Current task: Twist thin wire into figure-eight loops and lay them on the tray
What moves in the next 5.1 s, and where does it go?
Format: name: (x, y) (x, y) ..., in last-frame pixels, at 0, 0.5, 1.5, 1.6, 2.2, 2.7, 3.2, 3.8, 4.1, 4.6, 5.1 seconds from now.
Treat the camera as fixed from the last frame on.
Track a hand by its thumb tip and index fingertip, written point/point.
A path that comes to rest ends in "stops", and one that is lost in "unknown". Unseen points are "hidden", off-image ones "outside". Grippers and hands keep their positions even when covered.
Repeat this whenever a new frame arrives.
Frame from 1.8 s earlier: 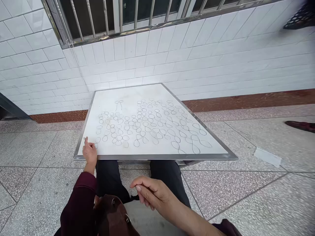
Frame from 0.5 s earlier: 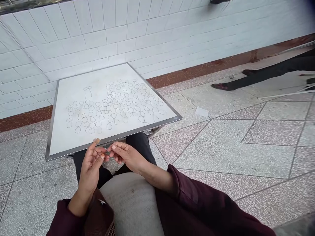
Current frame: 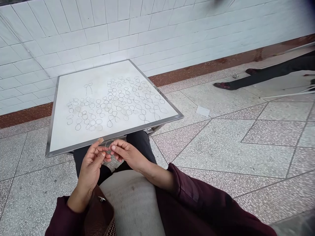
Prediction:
thin wire loop: (108, 147) (109, 148) (108, 150) (108, 150) (105, 149) (112, 155) (117, 141) (110, 142) (109, 143) (108, 144) (105, 148)
left hand: (104, 150)/(102, 139) (104, 151)/(103, 141) (107, 153)/(105, 143) (107, 152)/(105, 143) (104, 155)/(104, 144) (107, 162)/(115, 150) (98, 139)/(91, 125) (109, 140)/(105, 134) (108, 141)/(104, 133) (108, 144)/(106, 135) (102, 143)/(102, 143)
right hand: (112, 145)/(111, 149) (111, 146)/(111, 150) (110, 152)/(108, 152) (110, 152)/(108, 152) (120, 152)/(109, 145) (126, 155)/(116, 155) (122, 146)/(119, 145) (116, 150)/(112, 146) (115, 152)/(110, 147) (115, 152)/(108, 147) (115, 155)/(111, 155)

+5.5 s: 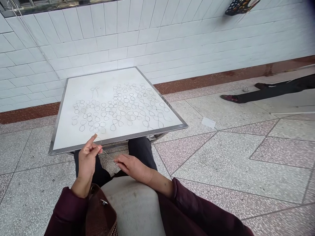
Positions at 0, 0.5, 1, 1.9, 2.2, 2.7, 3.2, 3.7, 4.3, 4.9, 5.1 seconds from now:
thin wire loop: (105, 153) (113, 150) (113, 151) (114, 152) (113, 152) (112, 152) (112, 152) (114, 147) (115, 147) (110, 150) (109, 148)
left hand: (100, 144)/(95, 134) (114, 153)/(108, 138) (114, 155)/(111, 143) (115, 156)/(110, 142) (115, 155)/(109, 141) (111, 154)/(107, 139) (112, 155)/(108, 141) (110, 157)/(109, 144) (102, 165)/(100, 148) (110, 156)/(107, 144) (110, 153)/(106, 142)
right hand: (117, 163)/(115, 165) (113, 147)/(112, 149) (114, 149)/(112, 148) (114, 147)/(115, 149) (113, 149)/(114, 150) (112, 149)/(114, 150) (113, 149)/(114, 150) (117, 144)/(118, 146) (116, 146)/(119, 148) (112, 146)/(110, 149) (110, 142)/(107, 145)

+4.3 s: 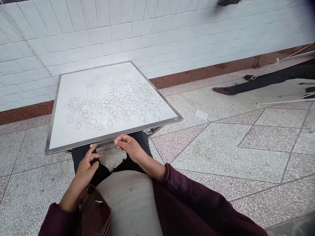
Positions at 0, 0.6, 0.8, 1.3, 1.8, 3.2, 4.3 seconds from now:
thin wire loop: (112, 142) (108, 146) (107, 144) (105, 143) (101, 143) (102, 146) (97, 143)
left hand: (100, 161)/(98, 145) (108, 151)/(104, 140) (108, 149)/(104, 138) (108, 147)/(101, 135) (101, 143)/(93, 133) (101, 144)/(93, 133) (93, 142)/(81, 133)
right hand: (113, 141)/(116, 143) (110, 141)/(107, 144) (107, 138)/(104, 141) (104, 138)/(101, 141) (105, 146)/(103, 148) (107, 147)/(106, 148) (109, 147)/(107, 147)

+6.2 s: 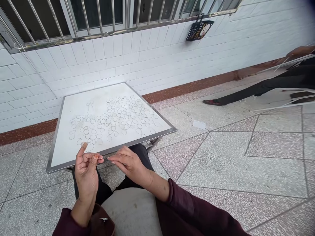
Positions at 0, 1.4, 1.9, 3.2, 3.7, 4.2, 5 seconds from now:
thin wire loop: (98, 156) (114, 158) (113, 160) (107, 159) (98, 157) (97, 158) (94, 160)
left hand: (97, 154)/(86, 143) (113, 160)/(105, 148) (113, 161)/(106, 150) (108, 160)/(102, 150) (96, 157)/(87, 150) (95, 158)/(88, 150) (92, 159)/(84, 152)
right hand: (113, 160)/(107, 159) (117, 150)/(111, 151) (115, 153)/(110, 155) (108, 155)/(102, 154) (103, 162)/(102, 158) (104, 162)/(102, 163) (107, 163)/(105, 165)

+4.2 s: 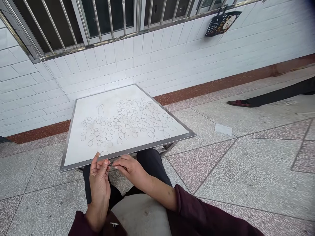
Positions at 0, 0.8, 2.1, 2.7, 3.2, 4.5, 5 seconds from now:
thin wire loop: (107, 161) (104, 162) (94, 161) (103, 155) (110, 144) (109, 107) (106, 107)
left hand: (106, 160)/(99, 152) (103, 161)/(94, 153) (90, 157)/(84, 151) (99, 151)/(95, 145) (92, 145)/(89, 140) (76, 154)/(74, 152) (74, 153)/(71, 151)
right hand: (115, 165)/(112, 166) (118, 166)/(115, 168) (119, 172)/(118, 177) (116, 162)/(114, 165) (114, 145)/(114, 148) (109, 111)/(110, 110) (108, 146)/(107, 149)

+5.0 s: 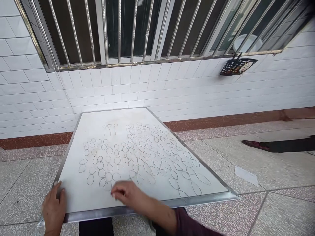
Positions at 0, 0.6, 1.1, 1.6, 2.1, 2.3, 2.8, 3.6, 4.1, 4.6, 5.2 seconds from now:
thin wire loop: (82, 167) (82, 167) (82, 167) (79, 167) (75, 182) (91, 210) outside outside outside outside outside
left hand: (62, 189)/(60, 183) (59, 191)/(55, 181) (69, 180)/(64, 173) (76, 170)/(73, 161) (71, 181)/(67, 172) (87, 201)/(81, 184) outside/(116, 221) outside/(120, 227) outside/(125, 230) outside/(130, 226) outside/(101, 217)
right hand: (113, 195)/(111, 198) (163, 235)/outside outside (156, 229)/outside outside (135, 230)/outside outside outside outside outside outside/(174, 234)

